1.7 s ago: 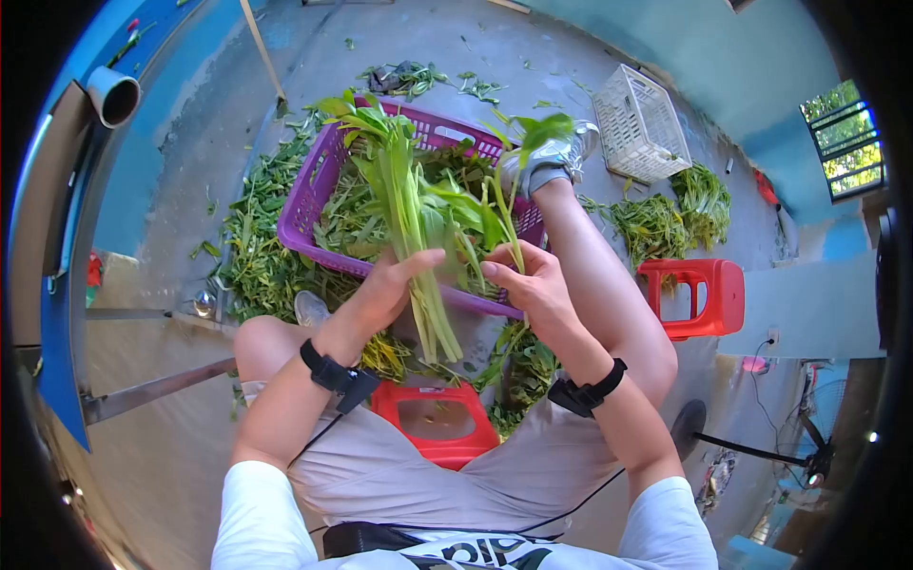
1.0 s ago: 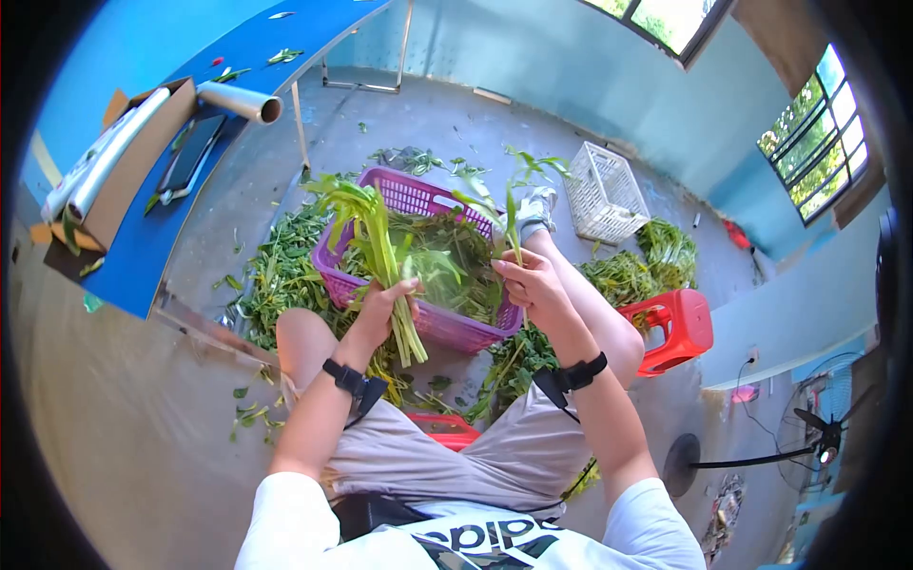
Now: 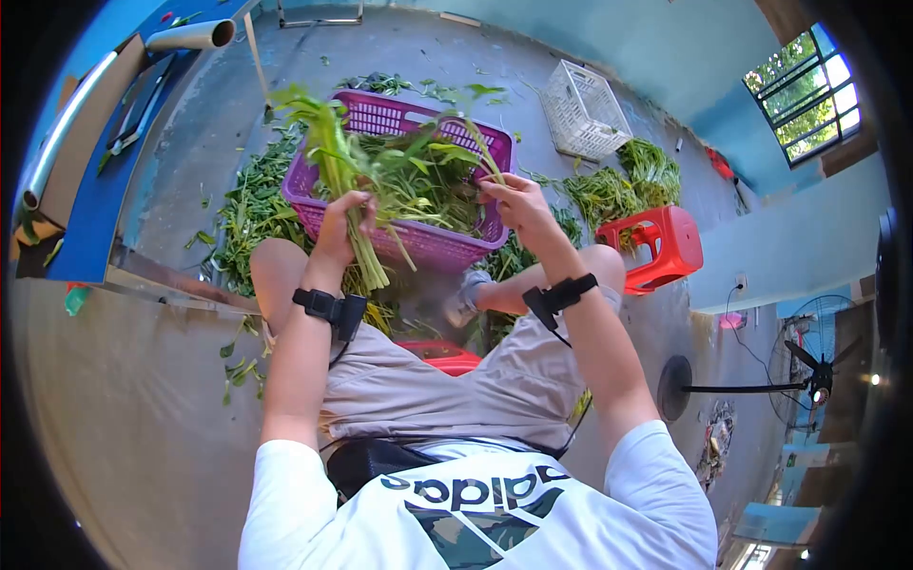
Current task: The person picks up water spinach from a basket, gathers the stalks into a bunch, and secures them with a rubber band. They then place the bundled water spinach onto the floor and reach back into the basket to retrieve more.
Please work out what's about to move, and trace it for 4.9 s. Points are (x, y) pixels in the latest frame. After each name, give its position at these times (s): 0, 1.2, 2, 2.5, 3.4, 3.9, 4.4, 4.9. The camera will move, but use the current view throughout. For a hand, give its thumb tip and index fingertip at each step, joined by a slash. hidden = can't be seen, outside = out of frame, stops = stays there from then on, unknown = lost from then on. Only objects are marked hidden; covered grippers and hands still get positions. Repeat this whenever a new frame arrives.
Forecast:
bunch of water spinach: (340, 178) (291, 183) (289, 197) (274, 203) (297, 186) (325, 204) (374, 180) (357, 188)
leafy water spinach stalks: (478, 147) (529, 210) (471, 138) (367, 202) (362, 249) (453, 176) (439, 174) (406, 188)
purple plastic basket: (402, 178) (402, 178) (402, 178) (360, 152) (368, 188) stops
left hand: (362, 190)/(368, 200) (318, 181)/(324, 168) (317, 195)/(321, 182) (302, 204)/(305, 193) (329, 198)/(335, 188) (358, 213)/(357, 196) (409, 209)/(404, 206) (392, 216)/(395, 212)
right hand: (488, 185)/(484, 183) (545, 248)/(533, 242) (472, 167)/(459, 169) (382, 231)/(388, 233) (372, 264)/(371, 278) (462, 192)/(454, 198) (452, 199)/(442, 202) (417, 211)/(411, 213)

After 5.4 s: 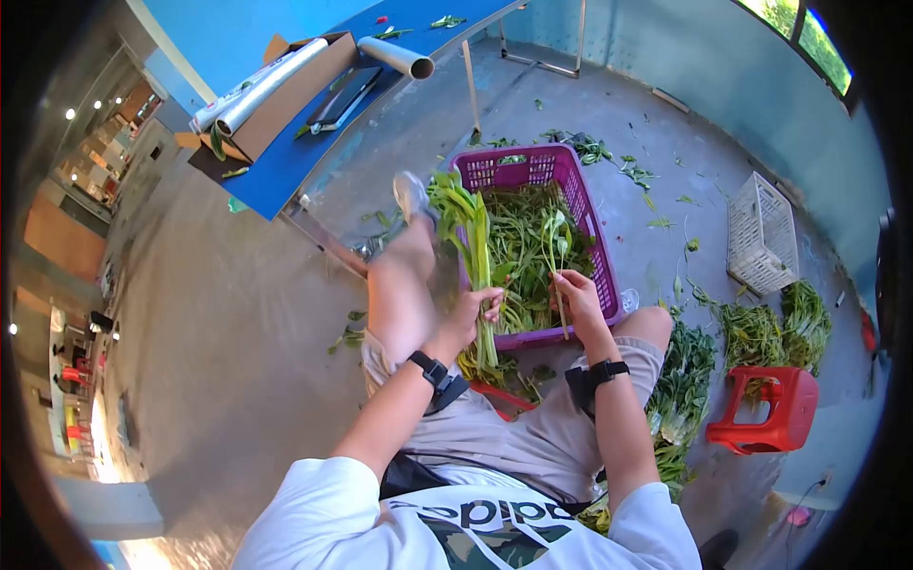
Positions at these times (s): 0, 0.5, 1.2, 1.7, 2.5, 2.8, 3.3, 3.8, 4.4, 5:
bunch of water spinach: (474, 256) (495, 273) (492, 276) (502, 280) (503, 287) (506, 281) (489, 270) (486, 275) (489, 259) (470, 222)
leafy water spinach stalks: (556, 254) (563, 278) (533, 280) (563, 271) (631, 250) (622, 242) (532, 292) (601, 271) (620, 247) (588, 263)
left hand: (499, 290)/(507, 281) (518, 303)/(516, 297) (525, 314)/(522, 303) (524, 322)/(526, 317) (519, 320)/(522, 325) (521, 315)/(524, 318) (519, 308)/(520, 300) (504, 299)/(503, 302) (511, 285)/(510, 282) (509, 279)/(504, 268)
right hand: (558, 276)/(552, 277) (563, 301)/(557, 300) (527, 314)/(522, 305) (537, 326)/(534, 330) (610, 312)/(584, 302) (614, 321)/(584, 321) (514, 332)/(519, 331) (574, 301)/(568, 302) (576, 327)/(558, 319) (575, 309)/(557, 303)

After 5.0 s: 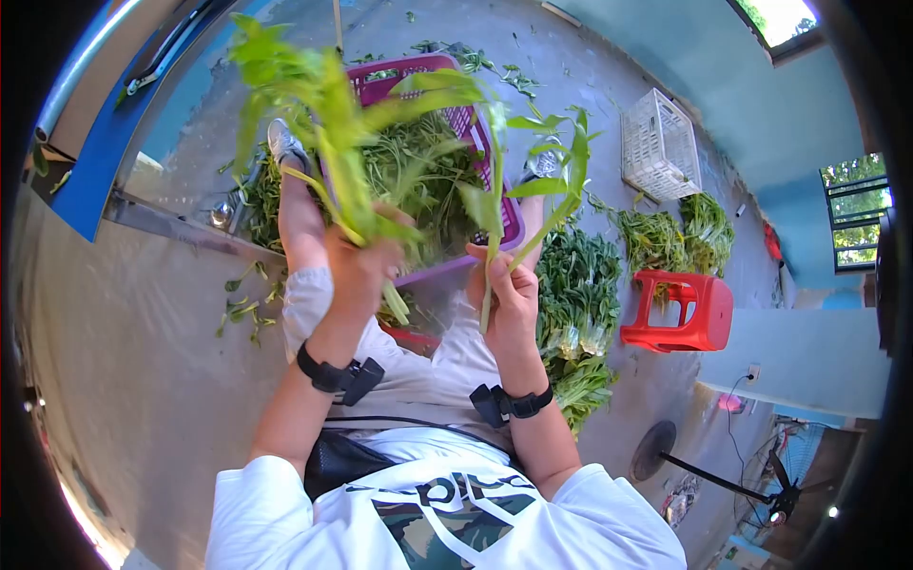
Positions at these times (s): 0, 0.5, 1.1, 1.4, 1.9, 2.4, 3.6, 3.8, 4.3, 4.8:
bunch of water spinach: (340, 164) (281, 182) (226, 200) (227, 188) (256, 171) (346, 197) (354, 205) (311, 205) (410, 214) (419, 216)
leafy water spinach stalks: (506, 199) (503, 181) (409, 230) (414, 228) (443, 204) (447, 203) (509, 232) (550, 212) (546, 219) (561, 222)
left hand: (403, 233)/(394, 218) (343, 199)/(338, 184) (274, 219)/(297, 185) (264, 209)/(293, 184) (317, 207)/(323, 183) (425, 270)/(414, 242) (393, 249)/(385, 203) (351, 227)/(340, 200) (454, 293)/(443, 272) (463, 303)/(457, 301)
right hand: (496, 262)/(469, 253) (446, 297)/(449, 282) (422, 313)/(424, 306) (424, 312)/(426, 303) (440, 308)/(443, 297) (433, 310)/(434, 292) (486, 269)/(474, 257) (516, 271)/(500, 258) (510, 279)/(494, 258) (512, 289)/(499, 260)

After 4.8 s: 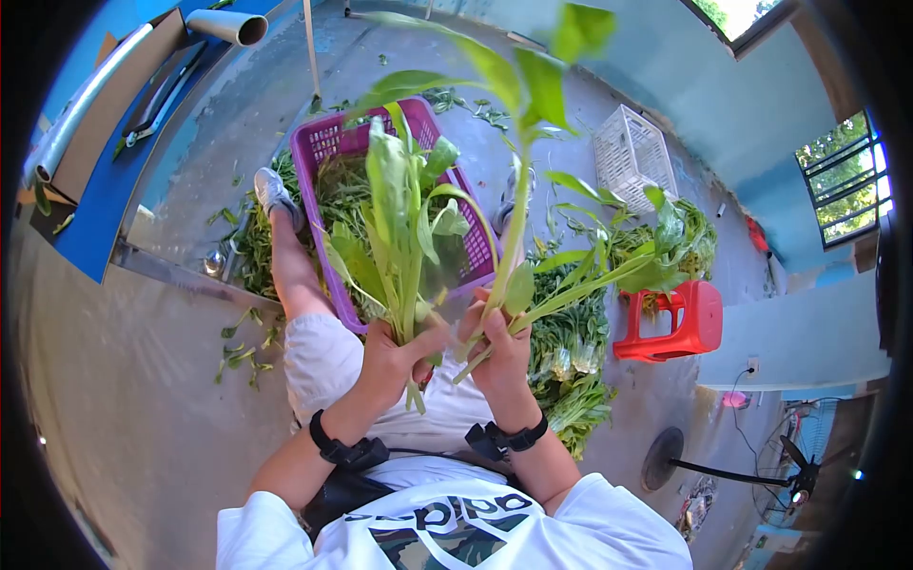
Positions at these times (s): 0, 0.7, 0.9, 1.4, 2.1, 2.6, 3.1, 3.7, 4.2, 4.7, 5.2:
bunch of water spinach: (399, 256) (326, 255) (326, 256) (347, 245) (364, 253) (333, 259) (238, 249) (279, 239) (265, 252) (275, 273) (232, 256)
leafy water spinach stalks: (528, 249) (447, 281) (447, 285) (446, 283) (480, 282) (520, 283) (541, 262) (470, 273) (452, 275) (440, 277) (502, 267)
left hand: (445, 331)/(440, 330) (391, 309)/(381, 263) (392, 297)/(379, 263) (401, 301)/(393, 268) (415, 321)/(414, 300) (387, 296)/(387, 273) (284, 252)/(260, 230) (329, 259)/(345, 255) (330, 263)/(328, 262) (343, 282)/(338, 270) (303, 262)/(295, 249)
right hand: (489, 315)/(476, 290) (443, 325)/(418, 329) (420, 335)/(399, 345) (405, 339)/(397, 347) (424, 324)/(422, 332) (492, 298)/(480, 295) (500, 297)/(493, 288) (434, 347)/(432, 325) (443, 342)/(431, 326) (460, 299)/(439, 305) (491, 309)/(468, 306)

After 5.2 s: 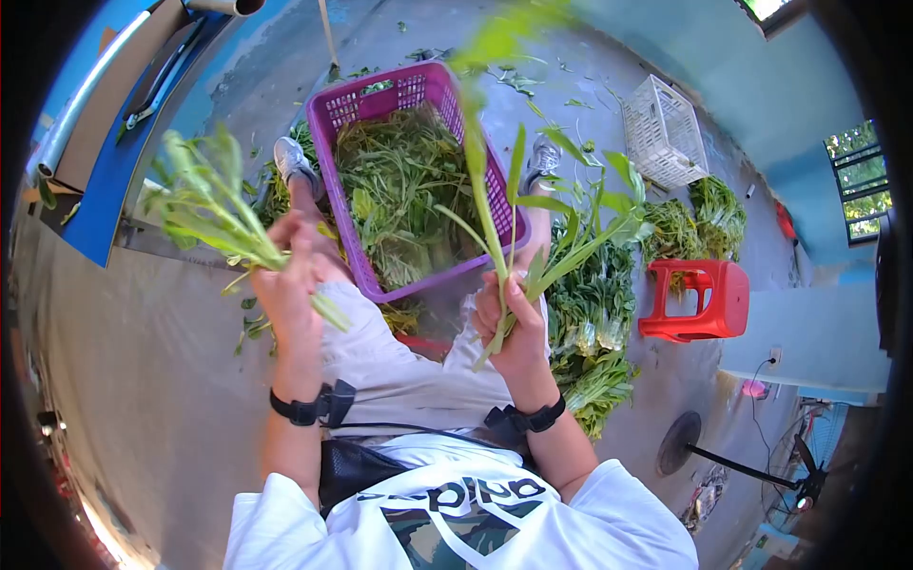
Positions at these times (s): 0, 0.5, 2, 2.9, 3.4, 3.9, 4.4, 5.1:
bunch of water spinach: (235, 228) (390, 223) (290, 239) (373, 233) (363, 235) (351, 241) (361, 235) (369, 229)
leafy water spinach stalks: (525, 235) (487, 239) (476, 242) (479, 230) (513, 242) (468, 229) (521, 226) (526, 226)
left hand: (310, 231)/(302, 217) (435, 285)/(430, 280) (337, 245)/(337, 238) (420, 287)/(424, 272) (410, 273)/(414, 235) (424, 279)/(423, 245) (392, 267)/(399, 250) (408, 272)/(412, 270)
right hand: (512, 281)/(487, 277) (456, 291)/(447, 293) (449, 300)/(449, 325) (413, 317)/(411, 278) (460, 278)/(455, 282) (428, 303)/(427, 285) (481, 275)/(473, 266) (491, 272)/(478, 261)

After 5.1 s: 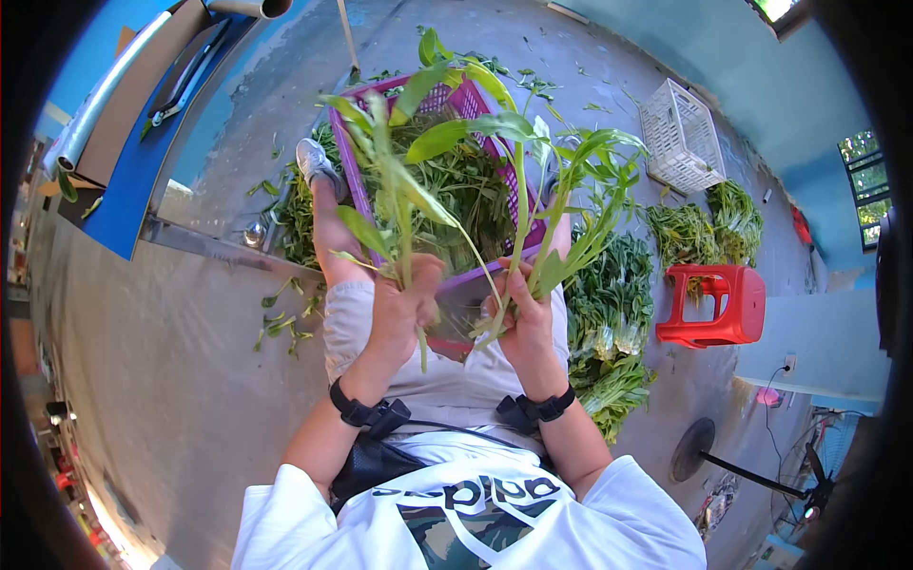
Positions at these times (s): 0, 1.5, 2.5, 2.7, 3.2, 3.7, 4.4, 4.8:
bunch of water spinach: (397, 228) (337, 229) (245, 183) (250, 183) (222, 184) (184, 206) (219, 253) (262, 160)
leafy water spinach stalks: (549, 228) (555, 212) (501, 231) (496, 234) (495, 234) (504, 258) (536, 222) (501, 239)
left hand: (435, 271)/(439, 269) (362, 241)/(367, 273) (309, 239)/(303, 199) (302, 237)/(296, 203) (275, 209)/(274, 217) (208, 194)/(223, 192) (261, 281)/(246, 254) (327, 195)/(314, 167)
right hand: (515, 273)/(502, 262) (540, 282)/(521, 286) (514, 322)/(492, 332) (497, 322)/(486, 325) (500, 323)/(488, 332) (513, 335)/(500, 342) (546, 307)/(524, 321) (509, 316)/(496, 330)

